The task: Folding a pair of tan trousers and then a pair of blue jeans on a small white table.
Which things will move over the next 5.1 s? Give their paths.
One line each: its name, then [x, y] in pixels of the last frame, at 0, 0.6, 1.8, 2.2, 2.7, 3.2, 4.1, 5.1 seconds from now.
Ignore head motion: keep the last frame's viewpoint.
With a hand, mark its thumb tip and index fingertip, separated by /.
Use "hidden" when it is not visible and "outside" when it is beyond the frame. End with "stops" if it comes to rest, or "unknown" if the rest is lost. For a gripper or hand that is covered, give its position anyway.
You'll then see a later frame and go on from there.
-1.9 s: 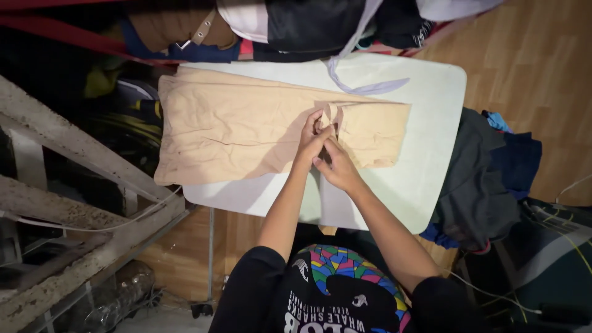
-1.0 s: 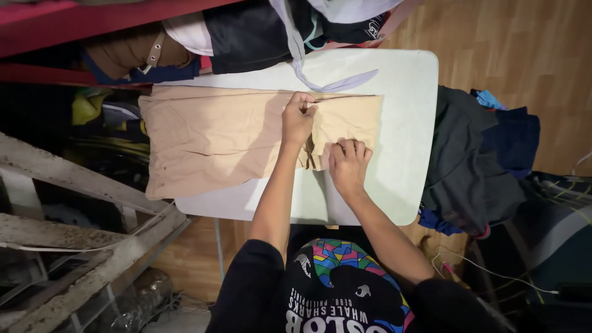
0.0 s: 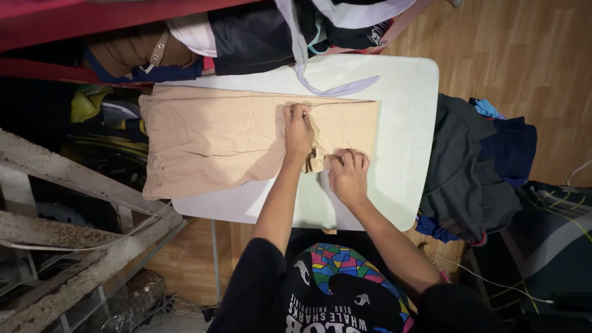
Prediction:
tan trousers: [254, 137] [259, 136] [259, 136] [259, 136] [259, 136] [267, 138] [228, 139] [217, 134]
left hand: [309, 117]/[308, 111] [330, 134]/[320, 111] [326, 133]/[317, 108] [327, 135]/[320, 111] [329, 134]/[320, 111] [329, 135]/[322, 113] [223, 137]/[241, 123] [246, 125]/[232, 103]
right hand: [334, 168]/[328, 157] [313, 142]/[317, 112] [374, 133]/[397, 116] [377, 137]/[398, 119] [376, 135]/[398, 118] [374, 135]/[378, 136] [250, 157]/[256, 140] [242, 126]/[250, 104]

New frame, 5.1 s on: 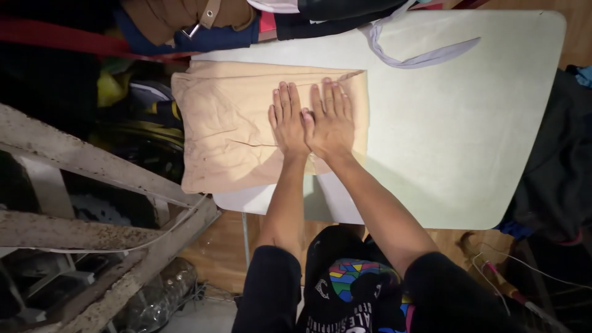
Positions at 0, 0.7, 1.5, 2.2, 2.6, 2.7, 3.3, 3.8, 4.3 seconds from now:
tan trousers: [268, 125] [268, 125] [271, 120] [365, 129] [417, 135] [417, 136] [364, 124] stops
left hand: [305, 111]/[289, 84] [297, 113]/[288, 84] [298, 121]/[291, 94] [418, 127]/[413, 100] [469, 133]/[468, 106] [465, 132]/[467, 105] [348, 129]/[346, 115] [358, 124]/[355, 95] [360, 124]/[352, 98]
right hand: [305, 113]/[315, 86] [352, 118]/[377, 93] [350, 124]/[369, 109] [478, 139]/[491, 134] [547, 148]/[567, 146] [542, 150]/[563, 148] [347, 164]/[357, 133] [353, 165]/[359, 139] [357, 135]/[364, 101]

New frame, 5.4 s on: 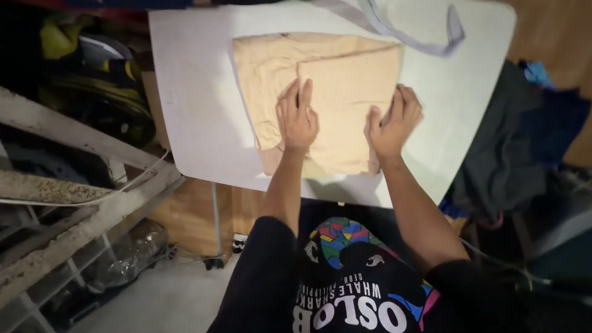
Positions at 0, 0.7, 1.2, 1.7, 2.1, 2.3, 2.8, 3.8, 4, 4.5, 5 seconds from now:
tan trousers: [322, 102] [387, 144] [362, 119] [357, 118] [357, 118] [357, 123] [333, 142] [149, 73] [106, 25] outside outside
left hand: [309, 115]/[309, 87] [371, 136]/[378, 122] [300, 122]/[309, 112] [334, 131]/[333, 104] [331, 130]/[331, 104] [329, 129]/[329, 103] [322, 154]/[314, 125] [170, 96]/[175, 69] [136, 60]/[146, 32] outside outside
right hand: [376, 116]/[396, 95] [397, 166]/[417, 160] [330, 154]/[344, 128] [347, 134]/[368, 109] [350, 134]/[373, 112] [363, 133]/[404, 125] [335, 165]/[343, 143] [94, 70]/[82, 11] [33, 5]/outside outside [170, 30]/outside

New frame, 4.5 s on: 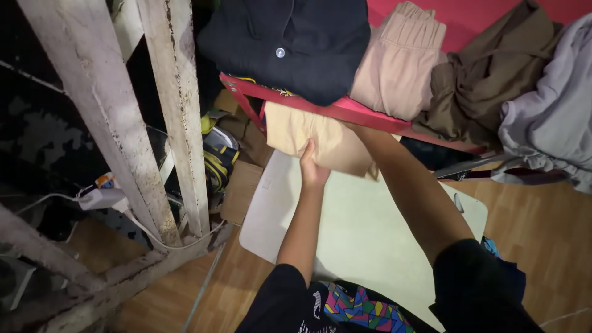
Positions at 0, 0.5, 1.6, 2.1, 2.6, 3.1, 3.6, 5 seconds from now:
tan trousers: [324, 137] [332, 136] [328, 129] [327, 130] [324, 109] stops
blue jeans: [512, 277] [512, 277] [512, 277] [512, 277] [512, 277] [512, 277] [514, 289] [569, 322]
left hand: [310, 139]/[315, 127] [322, 136]/[320, 132] [327, 117]/[328, 108] [340, 138]/[341, 130] [437, 258]/[429, 233] [469, 293]/[475, 271] [477, 289]/[482, 284] [499, 309]/[504, 292]
right hand: [325, 111]/[326, 102] [343, 175]/[348, 146] [396, 323]/[407, 312] outside outside outside [531, 303]/[542, 301] outside

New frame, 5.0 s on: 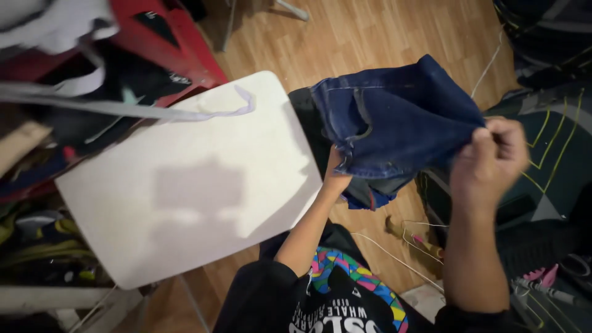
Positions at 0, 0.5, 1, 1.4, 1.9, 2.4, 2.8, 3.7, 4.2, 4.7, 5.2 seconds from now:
blue jeans: [398, 120] [433, 117] outside [184, 220] [210, 201] [193, 211] [193, 211] [206, 212] [213, 215] [219, 208] [204, 210]
left hand: [349, 158]/[343, 140] [299, 154]/[292, 124] outside [134, 251]/[113, 229] [169, 261]/[158, 243] [164, 263]/[159, 245] [162, 263]/[155, 249] [165, 264]/[154, 250] [169, 262]/[157, 247] [167, 263]/[154, 248] [200, 259]/[193, 244]

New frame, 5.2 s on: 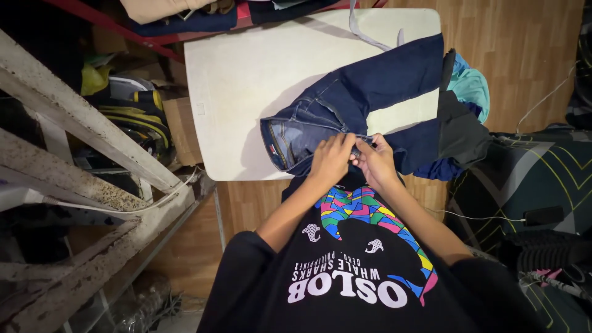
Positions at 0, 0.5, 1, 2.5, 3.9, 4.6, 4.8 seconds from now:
blue jeans: [356, 116] [359, 118] [361, 116] [530, 66] outside outside outside
left hand: [346, 157]/[351, 140] [343, 144]/[338, 143] [340, 148]/[342, 144] [388, 57]/[396, 35] outside outside outside
right hand: [357, 141]/[362, 141] [359, 142]/[360, 139] [339, 159]/[346, 146] unknown

